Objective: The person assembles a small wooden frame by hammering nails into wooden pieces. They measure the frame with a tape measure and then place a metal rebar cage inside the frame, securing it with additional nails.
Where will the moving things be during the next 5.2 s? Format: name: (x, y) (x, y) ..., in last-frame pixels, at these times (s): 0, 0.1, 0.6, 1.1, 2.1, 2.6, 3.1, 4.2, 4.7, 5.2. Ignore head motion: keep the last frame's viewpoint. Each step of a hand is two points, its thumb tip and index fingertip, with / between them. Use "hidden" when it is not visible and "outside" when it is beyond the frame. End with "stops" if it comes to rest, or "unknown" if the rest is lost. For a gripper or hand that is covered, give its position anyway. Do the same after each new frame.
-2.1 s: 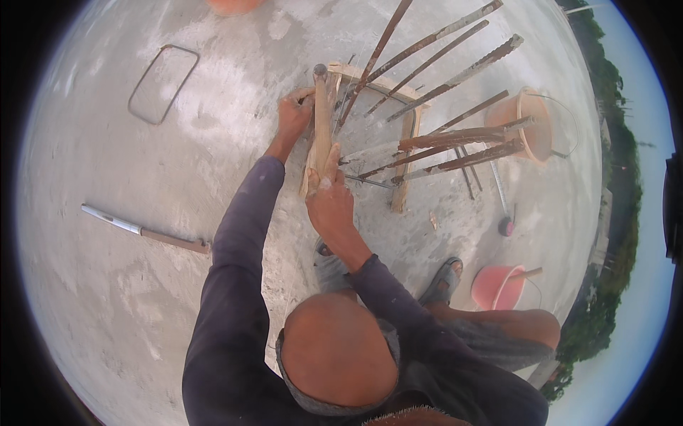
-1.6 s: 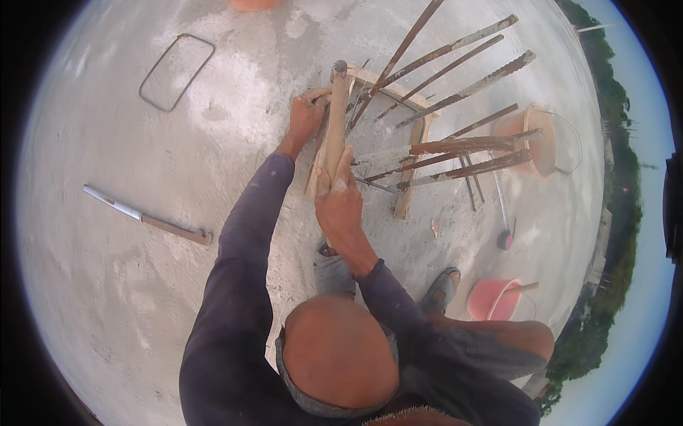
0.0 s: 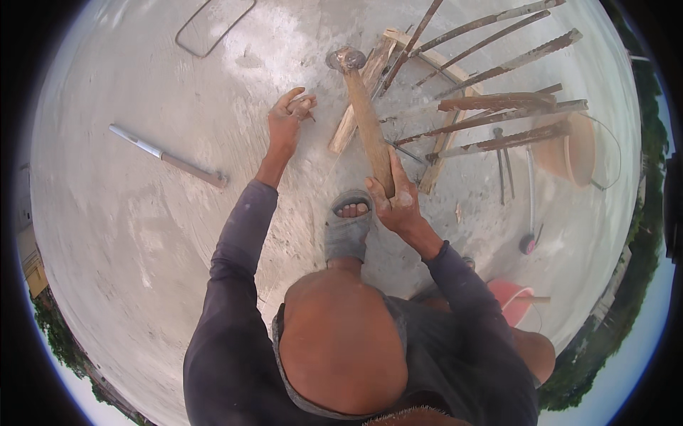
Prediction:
wooden-handled hammer: (365, 115) (371, 113) (370, 137) (369, 141) (364, 148) (368, 148) (340, 164) (450, 231) stops
pink and black tape measure: (528, 244) (528, 244) (528, 244) (528, 244) (528, 244) (528, 244) (528, 244) (525, 237) (522, 240) (507, 250)
steel nail: (309, 114) (321, 107) (329, 113) (337, 116) (339, 116) (339, 117) hidden (336, 117) stops
left hand: (308, 99)/(309, 92) (325, 107)/(325, 102) (333, 115)/(334, 107) (338, 120)/(338, 114) (337, 120)/(338, 116) (331, 121)/(333, 119) (325, 117)/(325, 109) (319, 131)/(314, 128) (327, 127)/(319, 125) (351, 141)/(327, 119)
right hand: (362, 189)/(384, 150) (373, 184)/(397, 147) (380, 197)/(400, 164) (378, 198)/(397, 164) (374, 198)/(389, 164) (373, 199)/(389, 166) (384, 220)/(393, 179) (516, 240)/(534, 225) (515, 245)/(523, 230) (505, 261)/(503, 239)

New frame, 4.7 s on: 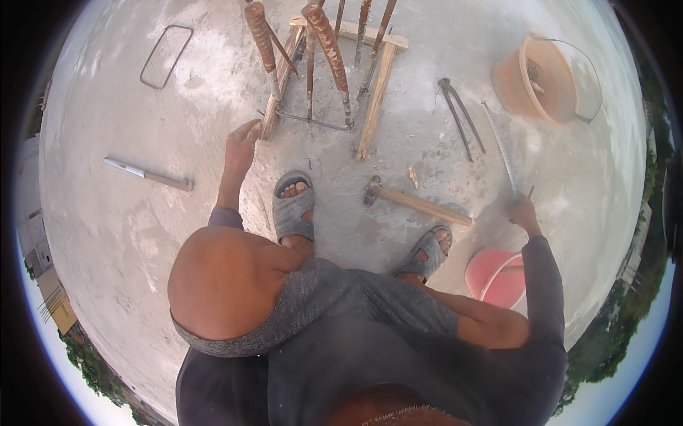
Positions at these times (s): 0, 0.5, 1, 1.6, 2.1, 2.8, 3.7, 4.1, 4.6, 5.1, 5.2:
pink and black tape measure: (518, 204) (487, 216) (425, 168) (417, 162) (418, 160) (499, 169) (477, 91) (442, 67) stops
left hand: (259, 124)/(259, 123) (277, 130)/(261, 116) (275, 140)/(262, 121) (273, 136)/(261, 120) (349, 183)/(338, 173) (369, 164)/(353, 162) (369, 165)/(359, 160) (366, 164)/(353, 163) stops
right hand: (510, 212)/(517, 194) (487, 229)/(481, 203) (426, 182)/(425, 173) (419, 178)/(421, 171) (419, 178)/(422, 170) (498, 188)/(488, 166) (478, 105)/(473, 93) (443, 79)/(441, 73) stops

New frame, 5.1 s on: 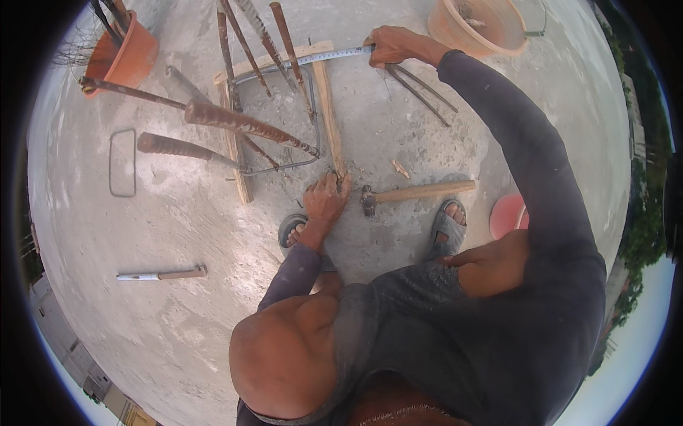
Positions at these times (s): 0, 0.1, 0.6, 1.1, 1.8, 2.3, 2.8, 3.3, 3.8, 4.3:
pink and black tape measure: (374, 50) (373, 50) (380, 53) (384, 69) (409, 50) (491, 147) (430, 158) (409, 158) (409, 154) (410, 152)
right hand: (379, 63)/(374, 52) (379, 63)/(376, 54) (389, 66)/(388, 60) (393, 84)/(387, 76) (416, 59)/(402, 53) (496, 148)/(476, 144) (436, 172)/(417, 157) (411, 174)/(400, 157) (408, 168)/(399, 154) (409, 165)/(398, 149)

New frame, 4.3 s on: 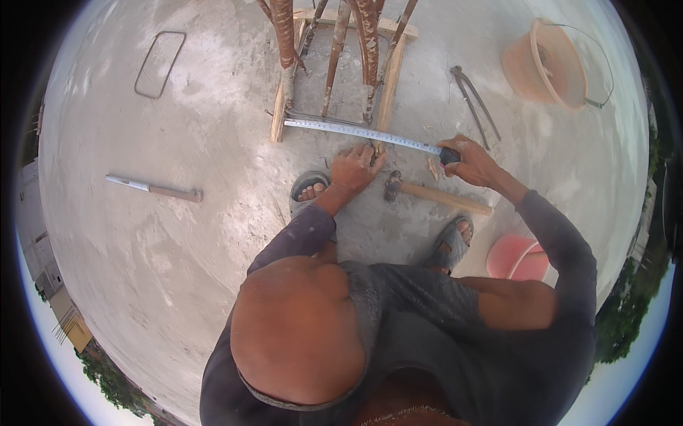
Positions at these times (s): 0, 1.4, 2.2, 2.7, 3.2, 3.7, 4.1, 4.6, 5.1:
pink and black tape measure: (449, 157) (502, 173) (511, 179) stops
steel nail: hidden hidden hidden hidden (523, 61) (391, 87) (389, 110) (383, 121) (382, 123)
left hand: (381, 157)/(368, 156) (351, 162)/(340, 163) (354, 167)/(342, 166) (352, 168)/(341, 166) (366, 163)/(354, 148) (374, 157)/(361, 139) (377, 155)/(366, 134) (381, 150)/(372, 124) (383, 140)/(372, 119)
right hand: (445, 167)/(439, 150) (498, 189)/(492, 157) (543, 56)/(542, 51) (543, 51)/(544, 47) (540, 62)/(542, 49) (401, 99)/(396, 88) (398, 120)/(391, 110) (396, 130)/(386, 118) (395, 127)/(387, 117)

